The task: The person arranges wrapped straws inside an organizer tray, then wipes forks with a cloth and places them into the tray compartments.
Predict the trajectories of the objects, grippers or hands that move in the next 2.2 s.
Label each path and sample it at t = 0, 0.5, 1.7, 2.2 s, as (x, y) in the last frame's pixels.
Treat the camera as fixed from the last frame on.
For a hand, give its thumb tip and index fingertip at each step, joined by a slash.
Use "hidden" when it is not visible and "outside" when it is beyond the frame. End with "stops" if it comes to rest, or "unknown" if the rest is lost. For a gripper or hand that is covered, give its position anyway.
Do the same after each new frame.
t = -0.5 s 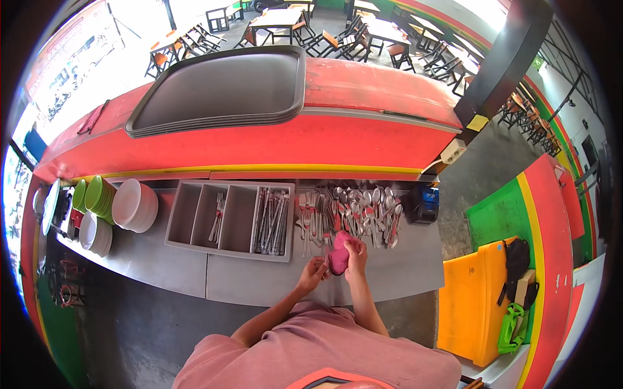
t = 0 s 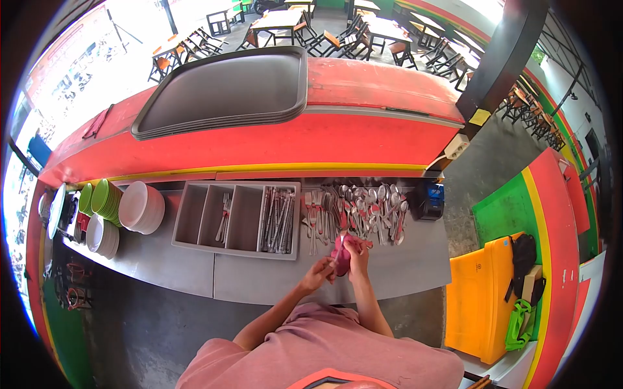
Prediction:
metal fork: (337, 253) (335, 262) (335, 258) (333, 268)
left hand: (333, 262)/(334, 265) (332, 266)/(331, 276) (331, 272)/(329, 281) (331, 282)/(328, 291)

